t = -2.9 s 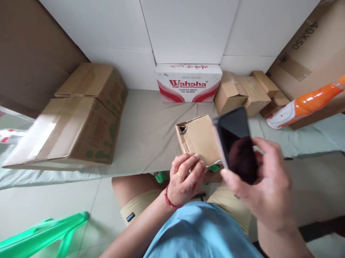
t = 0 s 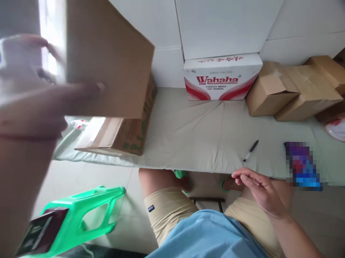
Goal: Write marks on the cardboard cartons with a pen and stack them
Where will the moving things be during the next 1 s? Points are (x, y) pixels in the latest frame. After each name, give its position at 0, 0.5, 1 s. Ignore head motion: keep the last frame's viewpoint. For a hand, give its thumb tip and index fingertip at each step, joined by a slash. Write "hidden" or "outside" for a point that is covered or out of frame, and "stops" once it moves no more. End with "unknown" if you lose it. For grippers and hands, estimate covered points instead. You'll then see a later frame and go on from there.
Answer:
right hand: (242, 176)/(234, 176) (253, 175)/(245, 176) (253, 173)/(248, 175)

